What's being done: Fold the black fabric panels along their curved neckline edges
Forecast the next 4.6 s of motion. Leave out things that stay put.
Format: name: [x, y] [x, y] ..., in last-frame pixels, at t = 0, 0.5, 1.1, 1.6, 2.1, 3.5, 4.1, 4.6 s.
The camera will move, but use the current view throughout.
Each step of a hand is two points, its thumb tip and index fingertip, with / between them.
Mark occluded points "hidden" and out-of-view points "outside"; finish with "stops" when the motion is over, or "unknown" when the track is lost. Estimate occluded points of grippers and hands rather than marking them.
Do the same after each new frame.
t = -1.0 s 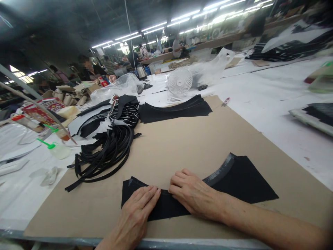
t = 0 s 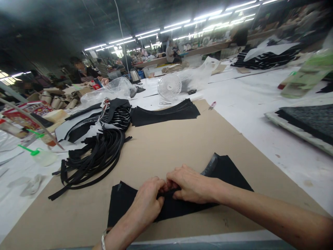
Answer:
black fabric panel with curved neckline: [176, 206] [175, 205] [177, 207] [175, 209] [175, 211] [175, 213] [164, 216] [171, 216]
left hand: [157, 200]/[166, 196] [159, 196]/[171, 198] [157, 219]/[170, 196] [138, 214]/[151, 197] [140, 216]/[153, 200] [123, 212]/[138, 193] [129, 206]/[143, 196] [161, 205]/[173, 202]
right hand: [176, 195]/[171, 191] [178, 194]/[175, 197] [181, 199]/[177, 200] [181, 200]/[173, 200] [182, 201]/[174, 202] [184, 201]/[174, 206] [174, 212]/[171, 203] [178, 201]/[175, 203]

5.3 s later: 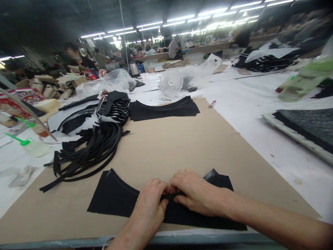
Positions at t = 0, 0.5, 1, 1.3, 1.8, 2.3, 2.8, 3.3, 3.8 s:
black fabric panel with curved neckline: [171, 211] [172, 212] [175, 214] [177, 214] [171, 215] [167, 213] [165, 215] [159, 214] [160, 214]
left hand: [160, 201]/[170, 197] [163, 200]/[172, 203] [163, 215]/[172, 198] [160, 218]/[173, 202] [160, 213]/[167, 203] [178, 204]/[186, 199] [177, 214]/[183, 199] [186, 199]/[198, 196] [187, 200]/[200, 198]
right hand: [178, 199]/[177, 197] [181, 199]/[180, 204] [185, 202]/[180, 204] [188, 206]/[181, 205] [192, 206]/[192, 198] [193, 200]/[195, 201] [198, 203]/[197, 195] [204, 201]/[202, 192] [210, 199]/[203, 193]

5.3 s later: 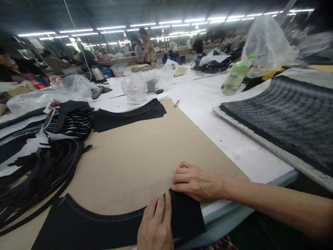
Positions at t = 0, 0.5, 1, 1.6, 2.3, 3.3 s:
black fabric panel with curved neckline: [127, 230] [130, 228] [130, 225] [133, 223] [138, 219] [131, 226]
left hand: [161, 216]/[168, 194] [164, 210]/[171, 192] [165, 202]/[171, 189] [169, 202]/[178, 184] [169, 202]/[180, 184] [170, 215]/[176, 196]
right hand: [180, 190]/[176, 192] [181, 191]/[178, 193] [182, 189]/[180, 183] [187, 182]/[184, 185] [193, 179]/[187, 181] [191, 192]/[177, 186]

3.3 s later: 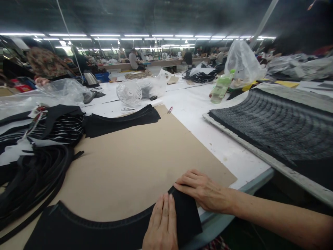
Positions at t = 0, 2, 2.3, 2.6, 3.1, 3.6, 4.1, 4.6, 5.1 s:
black fabric panel with curved neckline: [127, 233] hidden hidden hidden [158, 202] [150, 207] [150, 203] [147, 204] [144, 202]

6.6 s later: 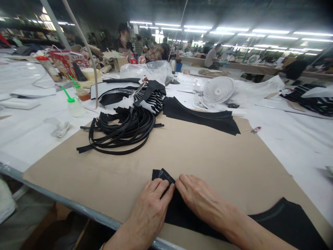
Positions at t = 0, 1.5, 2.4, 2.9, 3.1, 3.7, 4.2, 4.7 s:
black fabric panel with curved neckline: [245, 228] [241, 228] [240, 225] [240, 226] [238, 228] [237, 229] [237, 229] [247, 239]
left hand: [164, 198]/[176, 185] [165, 199]/[176, 187] [165, 196]/[176, 185] [165, 196]/[175, 187] [162, 191]/[171, 187] [160, 175]/[167, 165] [160, 177]/[166, 164] [176, 190]/[169, 190]
right hand: [186, 190]/[181, 194] [184, 178]/[183, 185] [196, 196]/[175, 182] [196, 197]/[174, 183] [189, 195]/[172, 182] [176, 186]/[171, 174] [175, 185]/[171, 181] [176, 195]/[176, 188]

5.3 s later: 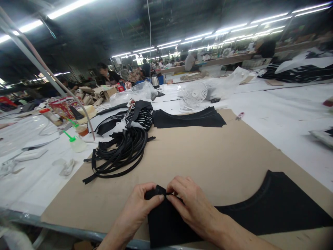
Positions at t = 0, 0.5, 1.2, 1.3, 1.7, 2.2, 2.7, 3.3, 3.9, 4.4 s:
black fabric panel with curved neckline: [229, 219] [227, 218] [227, 221] [227, 221] [226, 222] [224, 219] [222, 222] [226, 220] [264, 207] [200, 174]
left hand: [167, 196]/[161, 201] [165, 195]/[162, 202] [168, 199]/[162, 206] [169, 199]/[162, 205] [165, 199]/[162, 205] [166, 197]/[161, 204] [166, 201]/[162, 207] [166, 195]/[162, 200] unknown
right hand: [171, 196]/[169, 199] [171, 196]/[168, 201] [173, 197]/[173, 207] [173, 197]/[172, 207] [175, 198]/[176, 206] [168, 188]/[172, 199] [168, 199]/[169, 202] [169, 180]/[171, 198] [172, 196]/[170, 194] [248, 174]/[240, 174]

